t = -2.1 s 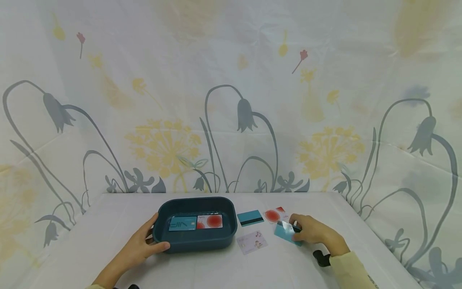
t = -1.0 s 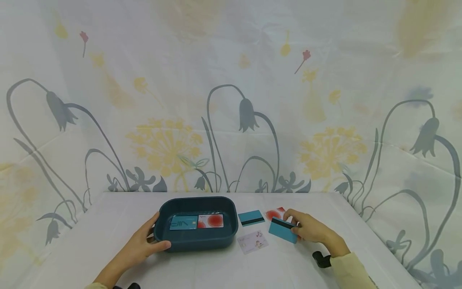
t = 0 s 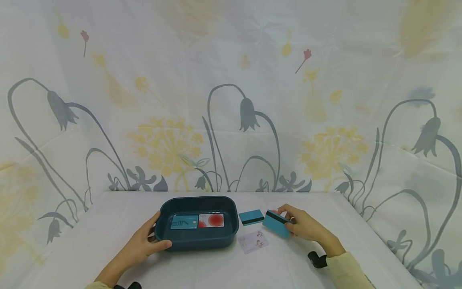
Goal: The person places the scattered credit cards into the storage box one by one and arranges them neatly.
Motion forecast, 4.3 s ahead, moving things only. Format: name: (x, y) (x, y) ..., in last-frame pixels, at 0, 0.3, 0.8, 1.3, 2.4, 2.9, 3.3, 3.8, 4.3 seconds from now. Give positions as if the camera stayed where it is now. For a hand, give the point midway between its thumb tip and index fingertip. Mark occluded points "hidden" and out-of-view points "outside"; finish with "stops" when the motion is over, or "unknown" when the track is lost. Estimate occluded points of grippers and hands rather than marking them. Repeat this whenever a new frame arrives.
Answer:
teal card with black stripe: (276, 225) (270, 220) (256, 207) (235, 206) (199, 222) (189, 229) (187, 232) (185, 234) (183, 235)
right hand: (283, 219) (278, 215) (264, 203) (242, 201) (205, 215) (196, 222) (193, 225) (191, 228) (189, 230)

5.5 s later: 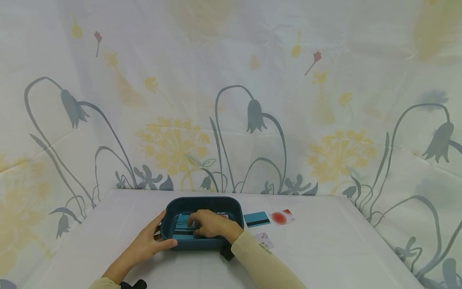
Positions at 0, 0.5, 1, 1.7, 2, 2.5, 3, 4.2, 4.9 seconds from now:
right hand: (193, 229) (194, 229) (204, 221) (228, 213) (236, 211) (255, 210) (271, 208) (282, 217) (289, 221)

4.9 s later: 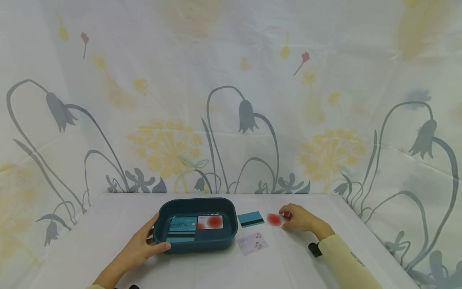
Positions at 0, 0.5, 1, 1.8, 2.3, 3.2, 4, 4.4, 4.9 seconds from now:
red and white card: (278, 219) (278, 221) (278, 221) (279, 221) (279, 220) (280, 220) (278, 218) (275, 215) (268, 212)
right hand: (283, 220) (284, 222) (285, 224) (285, 223) (286, 223) (285, 215) (284, 213) (281, 210) (273, 206)

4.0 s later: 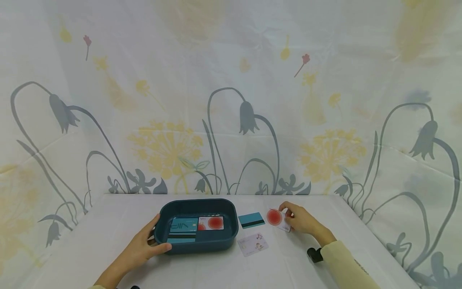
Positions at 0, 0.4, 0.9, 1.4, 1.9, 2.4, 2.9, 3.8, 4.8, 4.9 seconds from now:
red and white card: (278, 219) (276, 216) (268, 213) (258, 208) (251, 203) (237, 203) (227, 208) (214, 217) (211, 228) (211, 229)
right hand: (284, 214) (282, 211) (274, 207) (264, 203) (256, 198) (244, 197) (233, 201) (221, 210) (215, 220) (215, 221)

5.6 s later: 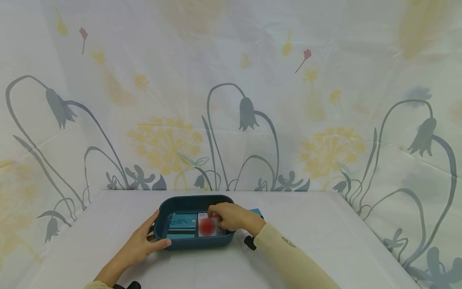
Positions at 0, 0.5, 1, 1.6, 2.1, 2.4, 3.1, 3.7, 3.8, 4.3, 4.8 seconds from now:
right hand: (216, 220) (215, 223) (215, 224) (215, 225) (214, 225) (214, 224) (216, 215) (236, 204) (238, 204) (248, 209) (251, 211)

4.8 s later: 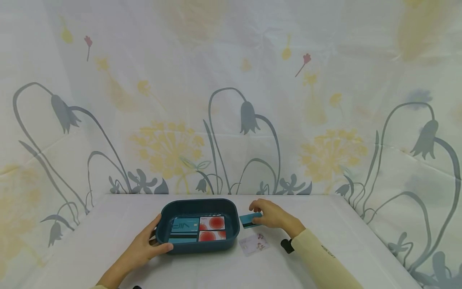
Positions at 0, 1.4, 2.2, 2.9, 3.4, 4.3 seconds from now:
right hand: (253, 215) (255, 219) (257, 219) (258, 221) (259, 222) (258, 213)

